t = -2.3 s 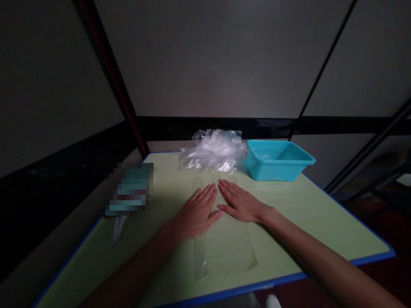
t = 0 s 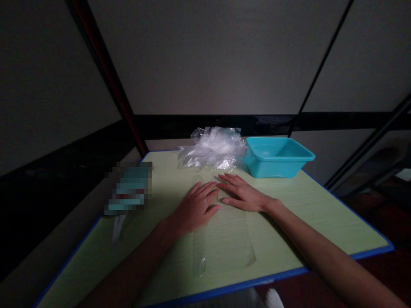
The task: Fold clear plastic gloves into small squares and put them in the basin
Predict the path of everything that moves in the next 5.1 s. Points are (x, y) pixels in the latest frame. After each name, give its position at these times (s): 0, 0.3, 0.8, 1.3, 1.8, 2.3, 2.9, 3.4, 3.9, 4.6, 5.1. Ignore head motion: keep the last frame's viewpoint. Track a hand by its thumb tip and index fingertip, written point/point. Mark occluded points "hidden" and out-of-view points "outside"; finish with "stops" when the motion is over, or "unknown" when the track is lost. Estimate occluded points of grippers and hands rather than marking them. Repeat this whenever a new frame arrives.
left hand: (219, 207)/(221, 193) (220, 212)/(222, 193) (220, 213)/(224, 192) (237, 230)/(246, 204) (245, 244)/(255, 214) (265, 295)/(275, 245) (245, 232)/(259, 226) (243, 237)/(238, 241) (239, 231)/(238, 235) (197, 189)/(204, 177) (207, 179)/(212, 176)
right hand: (224, 203)/(217, 186) (228, 194)/(221, 179) (228, 193)/(221, 179) (236, 178)/(229, 168) (234, 180)/(228, 170) (234, 182)/(228, 172) (233, 185)/(228, 176) (233, 186)/(228, 176) (233, 186)/(226, 177) (236, 182)/(229, 175) (230, 179)/(230, 184)

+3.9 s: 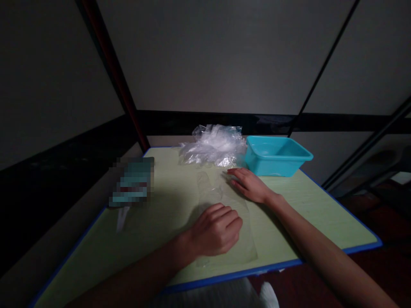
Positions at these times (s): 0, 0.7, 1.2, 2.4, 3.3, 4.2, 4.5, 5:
left hand: (238, 225)/(236, 229) (197, 185)/(204, 173) (207, 175)/(212, 172) (192, 166)/(204, 167) (197, 168)/(213, 176) (199, 167)/(215, 180) (197, 167)/(214, 180) (206, 187)/(216, 198)
right hand: (233, 183)/(226, 174) (235, 179)/(229, 172) (230, 175)/(230, 180) (228, 205)/(231, 205) (261, 257)/(261, 258) (260, 241)/(258, 245) (257, 237)/(254, 239) (251, 224)/(249, 223)

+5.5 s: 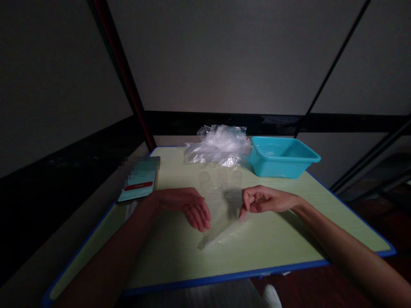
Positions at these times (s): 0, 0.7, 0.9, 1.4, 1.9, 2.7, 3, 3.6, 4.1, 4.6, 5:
clear plastic glove: (222, 209) (223, 204) (224, 206) (225, 214) (227, 206) (224, 194) (224, 191) stops
left hand: (208, 202)/(211, 222) (196, 239)/(198, 244) (198, 237)/(202, 245) (198, 256)/(202, 263) (201, 231)/(202, 236) (209, 181)/(205, 182) (210, 176)/(205, 176) (210, 172)/(205, 172) (211, 171)/(206, 172) (208, 173)/(205, 172) (210, 178)/(204, 169)
right hand: (251, 213)/(250, 211) (253, 211)/(253, 209) (256, 216)/(256, 215) (261, 234)/(260, 231) (264, 216)/(261, 215) (251, 179)/(254, 178) (247, 173)/(250, 174) (243, 169)/(246, 170) (241, 168)/(245, 171) (238, 174)/(243, 170) (237, 179)/(235, 178)

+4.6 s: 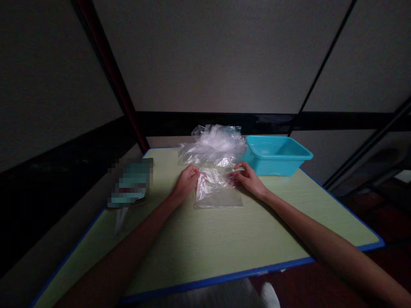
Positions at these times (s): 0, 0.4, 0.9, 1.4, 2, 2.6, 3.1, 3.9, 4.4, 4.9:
left hand: (202, 173)/(199, 173) (205, 179)/(198, 169) (205, 184)/(199, 170) (196, 186)/(198, 169) (198, 174)/(198, 174) (203, 172)/(201, 167) (187, 186)/(184, 181) (189, 189)/(185, 186) (194, 193)/(193, 189) (195, 195)/(203, 193)
right hand: (232, 174)/(238, 170) (232, 179)/(230, 178) (234, 181)/(226, 174) (234, 184)/(226, 175) (233, 183)/(227, 176) (231, 183)/(226, 177) (227, 191)/(217, 184) (224, 196)/(215, 191) (223, 197)/(214, 190) (216, 232)/(202, 199)

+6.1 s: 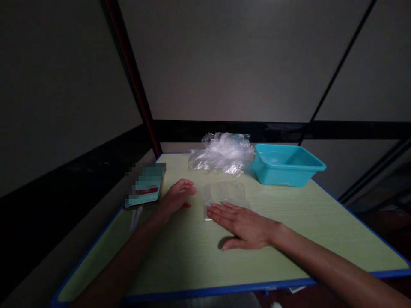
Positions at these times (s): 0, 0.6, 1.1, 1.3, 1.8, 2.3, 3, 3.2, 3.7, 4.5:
left hand: (197, 188)/(194, 186) (200, 199)/(203, 188) (218, 208)/(220, 192) (218, 211)/(219, 194) (218, 213)/(224, 198) (217, 215)/(218, 196) (221, 236)/(232, 208) (219, 232)/(229, 208) (218, 225)/(225, 211) (217, 224)/(225, 212)
right hand: (223, 255)/(207, 215) (225, 258)/(206, 221) (224, 210)/(221, 192) (224, 213)/(224, 192) (226, 217)/(226, 193) (237, 218)/(235, 193) (255, 217)/(253, 217) (255, 216)/(253, 216) (253, 215)/(250, 217) (251, 212)/(249, 215)

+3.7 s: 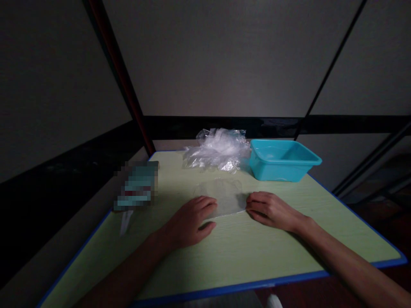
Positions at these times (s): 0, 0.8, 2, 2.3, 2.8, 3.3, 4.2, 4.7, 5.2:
clear plastic glove: (223, 197) (222, 197) (222, 196) (222, 195) (222, 195) (222, 195) (229, 197) (227, 226) (235, 225)
left hand: (214, 224)/(221, 209) (213, 222)/(221, 210) (211, 214)/(221, 210) (211, 214)/(220, 210) (212, 214)/(220, 211) (208, 213)/(219, 209) (207, 206)/(214, 208) (200, 240)/(217, 231) (199, 215)/(206, 217)
right hand: (250, 212)/(247, 214) (248, 209)/(246, 212) (251, 207)/(250, 211) (254, 207)/(252, 211) (249, 211)/(245, 210) (249, 204)/(243, 203) (253, 198)/(252, 199) (263, 231)/(256, 232) (270, 207)/(267, 209)

